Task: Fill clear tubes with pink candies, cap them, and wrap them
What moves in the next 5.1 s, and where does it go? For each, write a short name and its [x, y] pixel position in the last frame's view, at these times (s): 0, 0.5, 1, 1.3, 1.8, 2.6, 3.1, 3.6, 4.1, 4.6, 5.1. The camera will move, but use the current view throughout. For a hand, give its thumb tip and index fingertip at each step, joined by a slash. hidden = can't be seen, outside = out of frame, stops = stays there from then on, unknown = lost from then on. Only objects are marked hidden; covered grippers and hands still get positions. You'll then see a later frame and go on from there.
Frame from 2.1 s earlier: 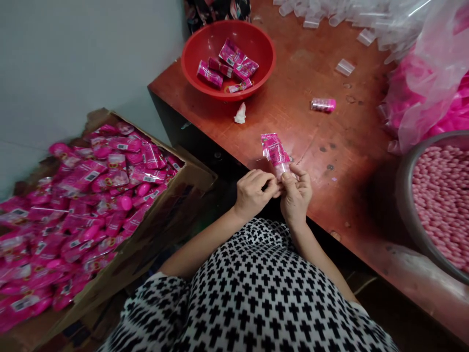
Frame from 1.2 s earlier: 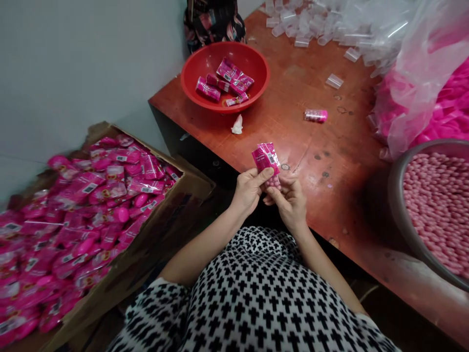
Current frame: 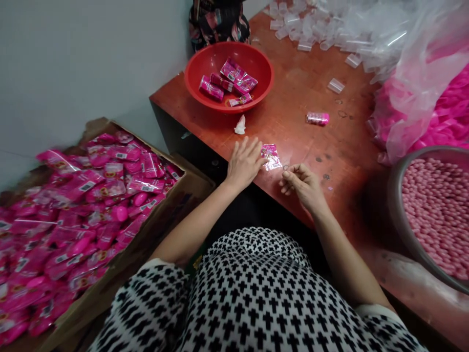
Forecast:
clear candy tube with pink cap: [317, 118] [317, 118] [317, 118] [317, 118] [317, 118] [317, 118] [310, 124] [302, 131] [292, 138] [284, 176] [288, 177]
pink wrapper sleeve: [270, 156] [272, 156] [277, 152] [268, 149] [257, 148] [254, 147] [260, 149] [260, 150] [256, 151] [265, 155] [272, 153]
spare pink wrapper sleeves: [271, 157] [274, 157] [282, 156] [281, 155] [277, 153] stops
left hand: [269, 161]/[265, 147] [270, 157]/[273, 156] [274, 153]/[276, 148] [269, 146]/[267, 156] [260, 146]/[257, 156] [255, 147]/[251, 153] [260, 147]/[257, 153] [261, 146]/[257, 154] [257, 150]/[256, 154] [263, 143]/[257, 154] [274, 147]/[271, 153]
right hand: [284, 172]/[287, 175] [286, 150]/[290, 156] [280, 145]/[285, 141] [276, 144]/[287, 137] [273, 144]/[281, 140] [287, 137]/[286, 133] [301, 113]/[315, 111] unknown

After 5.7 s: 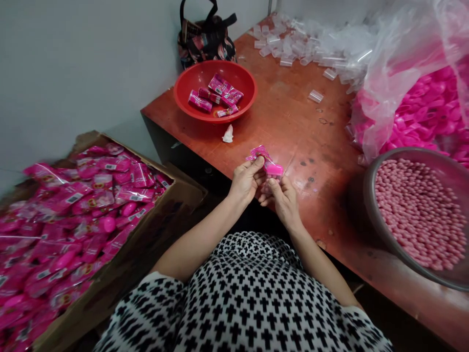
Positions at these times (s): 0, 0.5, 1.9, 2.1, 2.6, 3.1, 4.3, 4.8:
clear candy tube with pink cap: [273, 177] [275, 176] [267, 186] [262, 178] [270, 176] [270, 182] [251, 179] hidden
pink wrapper sleeve: [261, 158] [268, 156] [274, 173] [260, 157] [267, 155] [270, 156] [246, 164] hidden
left hand: [266, 155]/[263, 162] [280, 162]/[273, 168] [278, 185]/[272, 193] [269, 167]/[267, 177] [273, 165]/[271, 171] [276, 167]/[275, 174] [257, 182]/[255, 184] unknown
right hand: [270, 179]/[269, 181] [270, 179]/[272, 181] [277, 156]/[281, 153] [281, 169]/[284, 161] [273, 183]/[275, 178] [275, 184]/[275, 183] [257, 180]/[259, 182] [272, 194]/[271, 170]

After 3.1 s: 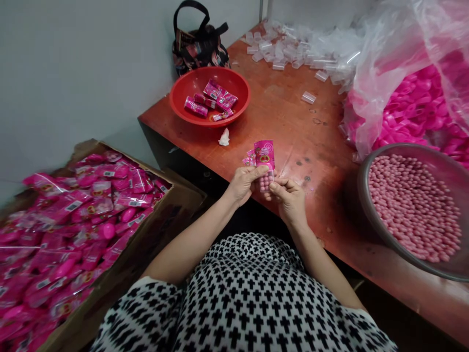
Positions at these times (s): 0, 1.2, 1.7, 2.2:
clear candy tube with pink cap: [266, 182] [247, 181] hidden hidden
pink wrapper sleeve: [265, 157] [241, 166] hidden hidden
left hand: [271, 168]/[271, 174] [253, 182]/[251, 185] unknown
right hand: [270, 184]/[271, 183] [253, 181]/[255, 182] [267, 194]/[266, 170] [426, 126]/[418, 125]

